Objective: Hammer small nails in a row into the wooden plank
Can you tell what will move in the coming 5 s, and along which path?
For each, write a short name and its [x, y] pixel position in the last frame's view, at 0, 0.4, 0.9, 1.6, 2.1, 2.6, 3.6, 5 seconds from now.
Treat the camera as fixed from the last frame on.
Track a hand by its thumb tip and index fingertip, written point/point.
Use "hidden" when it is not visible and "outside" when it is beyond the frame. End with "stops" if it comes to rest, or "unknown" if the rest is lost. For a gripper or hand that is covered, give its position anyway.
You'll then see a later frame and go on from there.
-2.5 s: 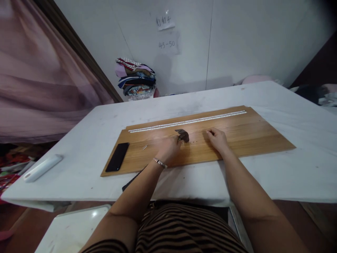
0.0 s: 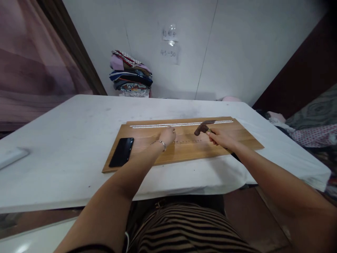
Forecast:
claw hammer: [209, 132] [206, 136] stops
right hand: [205, 133]/[210, 138] [203, 137]/[206, 141] [202, 137]/[204, 142] stops

